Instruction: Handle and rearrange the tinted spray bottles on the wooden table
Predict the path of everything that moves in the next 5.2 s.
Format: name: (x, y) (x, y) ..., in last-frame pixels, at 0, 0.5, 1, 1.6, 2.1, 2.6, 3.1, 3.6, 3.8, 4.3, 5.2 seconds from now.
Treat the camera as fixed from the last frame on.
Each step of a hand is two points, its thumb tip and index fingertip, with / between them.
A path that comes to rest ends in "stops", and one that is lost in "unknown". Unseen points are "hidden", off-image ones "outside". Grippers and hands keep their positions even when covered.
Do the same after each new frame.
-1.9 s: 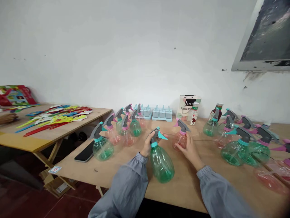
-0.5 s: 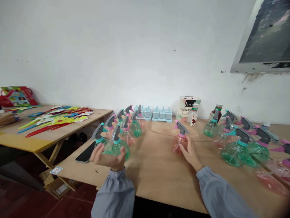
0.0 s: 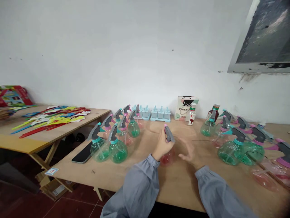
pink spray bottle: (167, 151) (161, 151) (165, 160) (165, 160) (160, 154) (160, 138) (150, 120) (152, 119) stops
green spray bottle with teal trigger: (232, 150) (228, 149) (192, 141) (192, 141) (192, 142) (192, 141) (185, 142) (174, 145) (171, 148) (161, 155) (163, 166)
pink spray bottle: (221, 137) (221, 137) (221, 137) (221, 137) (221, 137) (221, 137) (221, 137) (221, 137) (221, 137) (220, 136) (197, 137)
left hand: (174, 140)/(168, 127) (164, 135)/(164, 129) (162, 134)/(163, 136) (163, 135)/(165, 136) (162, 132)/(162, 136) (163, 141)/(157, 132) (156, 122)/(149, 116) (177, 144)/(168, 126) (179, 143)/(163, 127) (163, 140)/(164, 131) (164, 141)/(168, 142)
right hand: (178, 152)/(179, 138) (222, 138)/(250, 138) (187, 139)/(199, 132) (188, 139)/(199, 132) (187, 140)/(198, 133) (187, 139)/(198, 133) (184, 143)/(190, 133) (172, 148)/(179, 140) (168, 153)/(174, 142) (212, 135)/(223, 132) (189, 140)/(202, 135)

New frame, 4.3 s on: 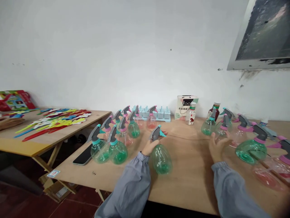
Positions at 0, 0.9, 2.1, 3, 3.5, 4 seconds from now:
green spray bottle with teal trigger: (160, 156) (163, 167) (150, 139) (148, 129) stops
pink spray bottle: (221, 134) (197, 136) (188, 141) (184, 153) (181, 162) (179, 163)
left hand: (162, 140)/(163, 131) (163, 141)/(167, 142) (154, 132)/(150, 127) (156, 134)/(149, 127) (161, 137)/(162, 134) (160, 137)/(160, 135)
right hand: (212, 134)/(223, 130) (189, 139)/(202, 134) (187, 137)/(195, 132) unknown

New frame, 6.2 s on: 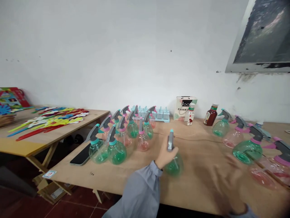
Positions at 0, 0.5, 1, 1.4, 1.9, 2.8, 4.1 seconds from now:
green spray bottle with teal trigger: (173, 160) (166, 162) (166, 165) (169, 165) (141, 167) (139, 153) (139, 153)
pink spray bottle: (268, 170) (223, 152) (194, 141) (195, 140) (196, 141) (190, 147) (173, 163)
left hand: (178, 147)/(175, 137) (169, 139)/(170, 140) (168, 141)/(169, 141) (166, 141)/(169, 140) (154, 145)/(152, 144) (173, 154)/(164, 138) (170, 134)/(173, 140)

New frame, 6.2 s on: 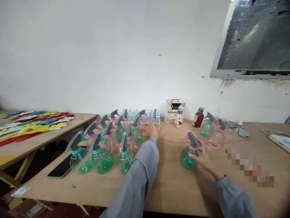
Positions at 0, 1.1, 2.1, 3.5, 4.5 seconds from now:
green spray bottle with pink trigger: hidden (175, 165) (168, 165) (153, 132) (153, 132)
pink spray bottle: (217, 137) (217, 137) (217, 137) (216, 136) (176, 156)
left hand: (159, 126)/(152, 121) (160, 175)/(161, 163) (160, 175)/(161, 163) (156, 140)/(146, 132) (162, 170)/(162, 156)

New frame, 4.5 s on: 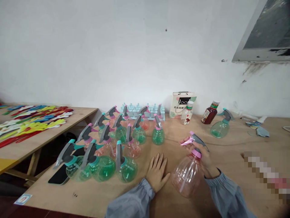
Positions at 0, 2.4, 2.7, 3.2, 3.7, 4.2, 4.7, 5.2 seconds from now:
pink spray bottle: (188, 172) (150, 157) (151, 153) (151, 155) (151, 156) (152, 155) (152, 155) (155, 155)
green spray bottle with teal trigger: (220, 127) (213, 132) (201, 150) (190, 160) (185, 166) (178, 174) (211, 142) hidden
left hand: (168, 175)/(167, 159) (154, 160)/(147, 147) (153, 159)/(145, 146) (153, 159)/(142, 145) (152, 161)/(143, 149) (153, 164)/(148, 153) (155, 161)/(146, 147) (154, 162)/(149, 148)
right hand: (191, 140)/(192, 150) (213, 122)/(222, 121) (198, 140)/(201, 134) (189, 141)/(190, 139) (188, 144)/(187, 143) (180, 153)/(178, 149) (212, 130)/(211, 129) unknown

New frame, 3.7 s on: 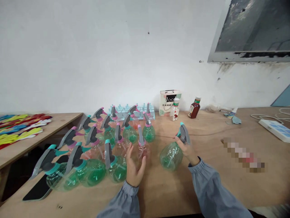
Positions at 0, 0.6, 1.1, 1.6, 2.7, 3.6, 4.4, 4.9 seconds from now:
green spray bottle with pink trigger: (149, 131) (149, 131) (149, 131) (149, 131) (149, 131) (153, 143) stops
pink spray bottle: (142, 151) (142, 150) (143, 150) (146, 151) (173, 149) (170, 145) (172, 145) (196, 147)
green spray bottle with teal trigger: (172, 153) (165, 159) (195, 131) hidden (198, 115) stops
left hand: (144, 156)/(133, 145) (144, 159)/(139, 149) (147, 156)/(137, 144) (146, 157)/(140, 145) (152, 138)/(145, 132) (157, 146)/(149, 137) stops
right hand: (174, 135)/(174, 134) (168, 143)/(166, 141) (195, 121)/(195, 121) unknown

